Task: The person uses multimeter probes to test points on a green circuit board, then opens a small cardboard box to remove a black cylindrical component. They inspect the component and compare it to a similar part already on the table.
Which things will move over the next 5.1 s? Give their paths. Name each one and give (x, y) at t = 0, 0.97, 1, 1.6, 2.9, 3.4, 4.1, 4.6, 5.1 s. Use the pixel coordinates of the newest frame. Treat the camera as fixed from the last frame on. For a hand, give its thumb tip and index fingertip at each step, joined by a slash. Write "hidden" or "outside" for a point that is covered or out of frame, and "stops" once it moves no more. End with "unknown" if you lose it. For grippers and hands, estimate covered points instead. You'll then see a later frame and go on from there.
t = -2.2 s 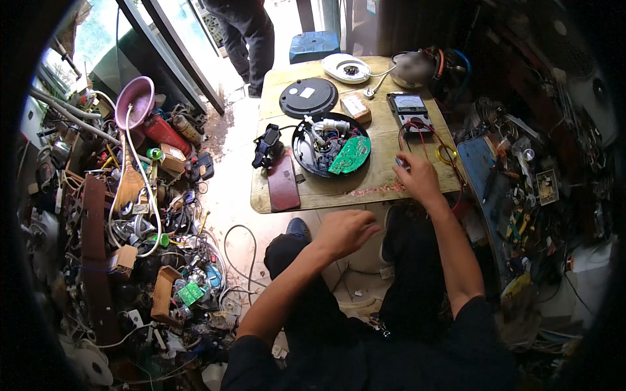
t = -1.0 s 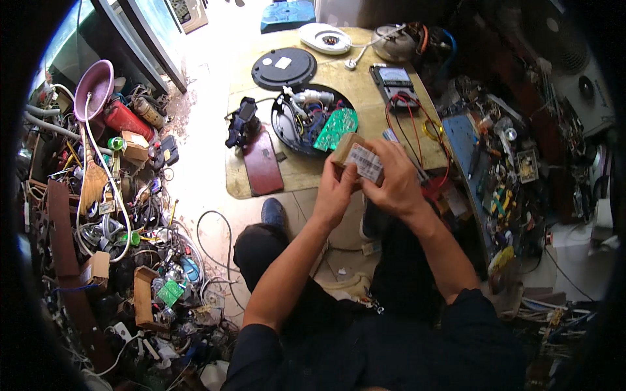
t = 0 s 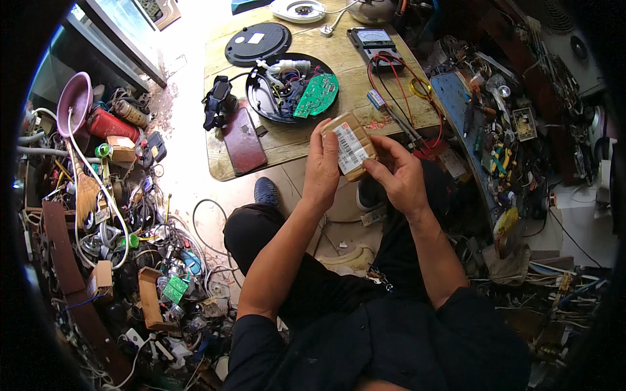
small cardboard box: (349, 146) (362, 146) (362, 146) (354, 148) (369, 185) (369, 187) (371, 191) (360, 180) (370, 200)
left hand: (330, 131)/(333, 120) (322, 154)/(350, 124) (320, 155)/(350, 123) (312, 137)/(354, 125) (352, 160)/(362, 162) (357, 167)/(362, 162) (359, 171)/(362, 166) (344, 158)/(349, 153) (348, 189)/(349, 179)
right hand: (367, 162)/(370, 137) (370, 173)/(384, 147) (372, 171)/(389, 145) (371, 183)/(381, 152) (370, 168)/(372, 159) (366, 177)/(370, 159) (360, 202)/(371, 166) (345, 210)/(369, 165) (360, 220)/(378, 175)

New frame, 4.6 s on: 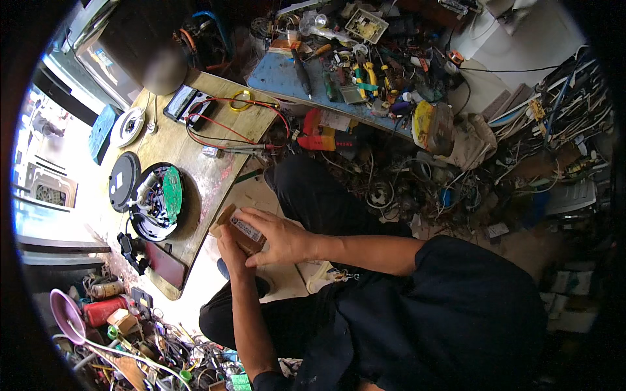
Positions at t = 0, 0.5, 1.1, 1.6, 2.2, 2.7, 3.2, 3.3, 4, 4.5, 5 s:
small cardboard box: (240, 231) (261, 237) (285, 217) (293, 252) (304, 250) (299, 249) (253, 237) (265, 233) (305, 248) (302, 246) (289, 243)
left hand: (219, 224)/(229, 208) (240, 242)/(248, 225) (279, 229)/(262, 208) (262, 250)/(280, 232) (277, 247)/(287, 229) (276, 248)/(288, 229) (212, 247)/(240, 205) (227, 234)/(258, 198) (273, 246)/(301, 223) (271, 245)/(296, 223) (256, 248)/(283, 222)
right hand: (251, 258)/(240, 211) (268, 257)/(256, 209) (299, 237)/(282, 185) (363, 89)/(369, 80) (373, 78)/(375, 72) (390, 89)/(389, 84) (401, 91)/(397, 83) (402, 89)/(396, 83) (378, 55)/(376, 50) (323, 55)/(316, 55) (345, 44)/(339, 37)

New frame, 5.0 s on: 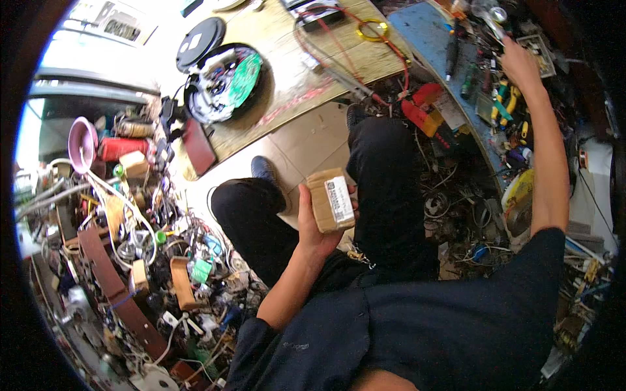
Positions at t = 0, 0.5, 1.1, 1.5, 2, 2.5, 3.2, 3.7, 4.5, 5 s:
small cardboard box: (331, 200) (320, 207) (309, 219) (306, 218) (312, 218) (311, 219) (319, 229) (324, 229) (301, 209) (304, 213)
thin metal knife: (495, 28) (340, 211) (311, 216) (308, 215) (313, 213) (307, 213) (324, 224) (336, 250) (334, 246) (321, 248)
left hand: (297, 184)/(340, 176) (286, 199)/(320, 188) (279, 214)/(307, 198) (282, 213)/(309, 199) (282, 212)/(307, 191) (282, 214)/(306, 193) (295, 218)/(317, 199) (303, 217)/(320, 198) (271, 206)/(300, 192) (273, 209)/(302, 194)
right hand: (507, 53)/(505, 41) (356, 220)/(343, 200) (331, 234)/(318, 215) (324, 234)/(313, 211) (330, 233)/(320, 212) (324, 231)/(313, 211) (342, 242)/(330, 227) (355, 264)/(341, 251) (346, 263)/(336, 245) (332, 259)/(324, 245)

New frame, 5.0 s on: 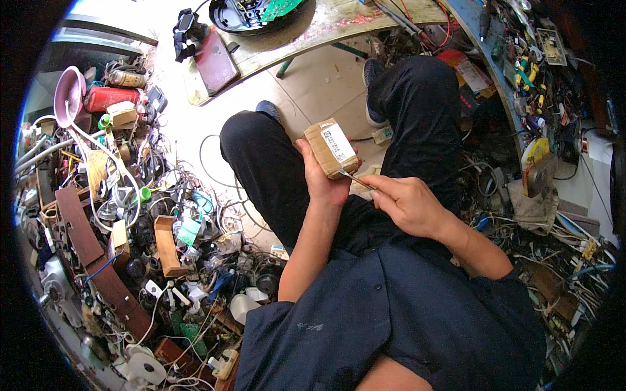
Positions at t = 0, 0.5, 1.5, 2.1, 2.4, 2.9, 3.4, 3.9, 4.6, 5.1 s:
small cardboard box: (331, 149) (335, 151) (326, 153) (330, 153) (344, 160) (335, 158) (349, 177) (366, 197) (375, 216) (380, 217)
thin metal knife: (360, 182) (357, 184) (366, 180) (366, 183) (364, 190) (377, 182) (404, 163) (392, 179) (388, 195) (402, 203)
left hand: (294, 142)/(330, 127) (301, 142)/(337, 131) (289, 150)/(319, 131) (293, 147)/(324, 132) (308, 153)/(341, 141) (295, 156)/(326, 137) (326, 162)/(361, 151) (352, 185)/(376, 167) (370, 198)/(383, 191) (378, 205)/(392, 193)
right hand: (374, 195)/(363, 179) (369, 197)/(358, 183) (382, 194)/(371, 176) (379, 195)/(370, 176) (375, 205)/(367, 189) (388, 197)/(380, 180) (421, 178)/(413, 165) (419, 187)/(406, 175) (410, 206)/(398, 191) (428, 214)/(414, 200)

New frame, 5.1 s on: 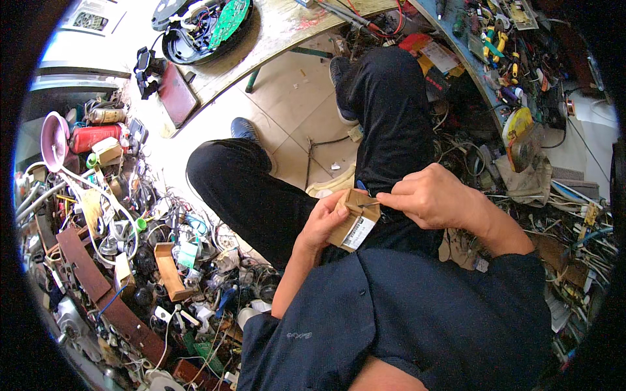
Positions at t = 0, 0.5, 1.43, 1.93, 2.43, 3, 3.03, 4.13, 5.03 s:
small cardboard box: (354, 220) (357, 219) (354, 219) (356, 215) (356, 195) (358, 195) (358, 195) (350, 185) (348, 159)
thin metal knife: (373, 203) (374, 204) (380, 207) (372, 198) (360, 164) (362, 159) (362, 159) (382, 172) (396, 134)
left hand: (348, 209)/(365, 193) (356, 206)/(370, 195) (354, 213)/(364, 193) (355, 207)/(364, 183) (347, 181)/(343, 154) (371, 210)/(341, 159) (376, 216)/(340, 159) (314, 179)/(320, 174) (334, 161)/(322, 135)
right hand: (403, 210)/(384, 198) (399, 212)/(382, 199) (403, 218)/(388, 203) (390, 211)/(384, 199) (369, 195)/(367, 164) (364, 190)/(368, 165) (364, 191)/(367, 166) (368, 176)/(373, 156) (379, 158)/(375, 153)

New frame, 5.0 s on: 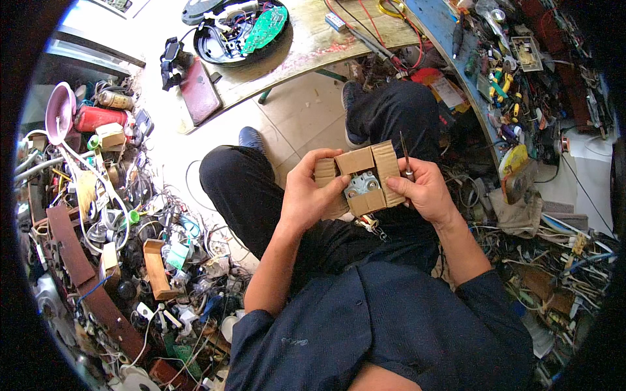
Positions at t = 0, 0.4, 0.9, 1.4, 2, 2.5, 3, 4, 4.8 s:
small cardboard box: (360, 180) (357, 178) (344, 164) (363, 157) (370, 155) (377, 163) (376, 159) (378, 174) (382, 172)
black cylindrical component: hidden (351, 166) (336, 151) (355, 144) (360, 139) (377, 153) (378, 147) (370, 134) (375, 133)
left hand: (346, 179)/(337, 154) (330, 150)/(334, 159) (314, 132)/(319, 144) (332, 126)/(334, 141) (336, 124)/(339, 141) (362, 137)/(360, 147) stops
right hand: (388, 181)/(385, 177) (390, 180)/(383, 168) (449, 111)/(445, 98) (458, 109)/(459, 90) (402, 202)/(402, 194) (381, 165)/(392, 152) (378, 158)/(384, 136) (376, 139)/(367, 125) (379, 141)/(370, 124)

